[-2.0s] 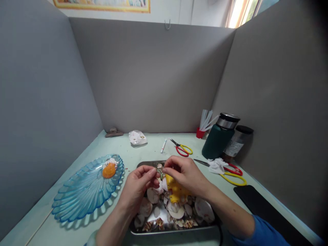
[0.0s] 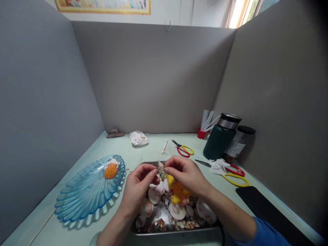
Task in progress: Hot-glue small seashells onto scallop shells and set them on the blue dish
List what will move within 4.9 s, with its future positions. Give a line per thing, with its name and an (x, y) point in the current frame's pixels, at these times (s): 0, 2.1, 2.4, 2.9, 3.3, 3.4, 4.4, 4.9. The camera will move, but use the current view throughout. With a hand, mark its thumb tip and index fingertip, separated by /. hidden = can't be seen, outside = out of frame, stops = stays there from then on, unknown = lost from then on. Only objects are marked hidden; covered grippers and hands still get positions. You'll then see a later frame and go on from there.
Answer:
left hand: (158, 170)/(157, 171) (158, 170)/(157, 172) (157, 170)/(158, 173) (158, 170)/(158, 173) (163, 172)/(160, 169) (163, 172)/(160, 169) (165, 175)/(163, 168) (162, 177)/(165, 169)

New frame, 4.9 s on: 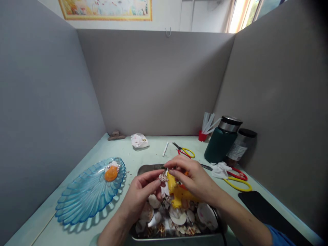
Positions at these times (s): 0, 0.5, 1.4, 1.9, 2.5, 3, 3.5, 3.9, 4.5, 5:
small clip decorated with speckled seashells: (162, 178) (163, 177) (163, 174) (163, 175) (163, 174) (163, 177) (158, 175) (103, 163) (102, 168) (105, 169)
left hand: (162, 181)/(165, 172) (159, 177)/(163, 175) (160, 174)/(160, 178) (161, 176)/(163, 172) (162, 176)/(162, 174) (161, 178)/(160, 178) (156, 176)/(156, 177) (104, 162)/(102, 165) (102, 170)/(99, 172) (119, 171)/(119, 175)
right hand: (172, 171)/(166, 170) (169, 175)/(166, 177) (168, 172)/(169, 179) (167, 173)/(170, 181) (168, 173)/(168, 178) (169, 175)/(167, 178) (169, 172)/(166, 172) (169, 173)/(167, 175) (169, 178)/(167, 181) (173, 177)/(169, 182)

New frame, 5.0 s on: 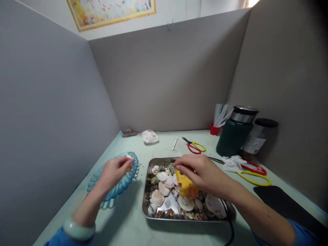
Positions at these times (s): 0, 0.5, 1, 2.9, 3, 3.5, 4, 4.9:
yellow hot glue gun: (186, 184) (186, 184) (186, 184) (186, 184) (186, 184) (185, 181) (188, 173) (179, 159)
left hand: (132, 161)/(133, 165) (155, 179)/(157, 179) (161, 184)/(160, 186) unknown
right hand: (178, 166)/(175, 170) (182, 166)/(180, 169) (182, 166)/(182, 169) (185, 163)/(187, 167) (185, 163)/(187, 167) (189, 166)/(192, 170) (197, 181)/(193, 177) (181, 167)/(180, 163)

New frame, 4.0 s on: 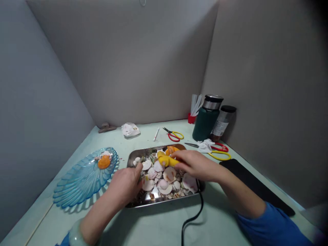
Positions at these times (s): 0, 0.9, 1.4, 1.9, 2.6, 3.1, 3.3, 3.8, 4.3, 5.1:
yellow hot glue gun: (168, 161) (160, 149) (162, 152) (165, 150) stops
left hand: (140, 178)/(140, 171) (144, 185)/(148, 182) (152, 179)/(151, 171) (148, 178)/(149, 168) (150, 195)/(155, 186) (152, 173)/(153, 169) (148, 179)/(146, 175) (153, 175)/(154, 179) (156, 169)/(159, 177) (146, 172)/(151, 172)
right hand: (175, 165)/(172, 162) (161, 156)/(160, 152) (160, 162)/(158, 158) (166, 161)/(162, 157) (166, 157)/(168, 156) (166, 157)/(168, 155) (166, 157)/(168, 156) stops

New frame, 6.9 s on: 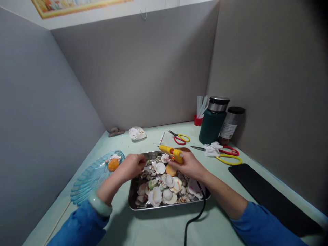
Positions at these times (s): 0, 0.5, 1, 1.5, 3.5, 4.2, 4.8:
left hand: (144, 164)/(147, 167) (145, 172)/(149, 175) (147, 173)/(146, 171) (150, 184)/(154, 183) (148, 167)/(151, 169) (143, 178)/(146, 180) (143, 171)/(144, 174)

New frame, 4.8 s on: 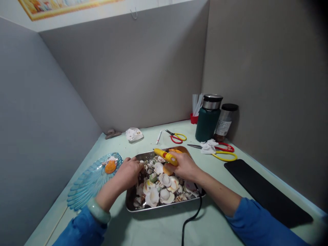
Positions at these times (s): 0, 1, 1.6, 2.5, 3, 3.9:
yellow hot glue gun: (167, 156) (165, 155) (168, 152) (164, 165) (162, 169) (163, 170)
small plain metal hair clip: hidden (158, 172) (160, 168) (146, 160) stops
left hand: (139, 172)/(141, 174) (161, 170)/(159, 172) (160, 172)/(162, 171) (146, 161)/(147, 164) (146, 161)/(146, 164) (145, 160)/(146, 161)
right hand: (166, 165)/(167, 161) (163, 169)/(161, 162) (162, 165)/(163, 160) (169, 172)/(162, 166) (167, 172)/(165, 172) (169, 172)/(163, 168)

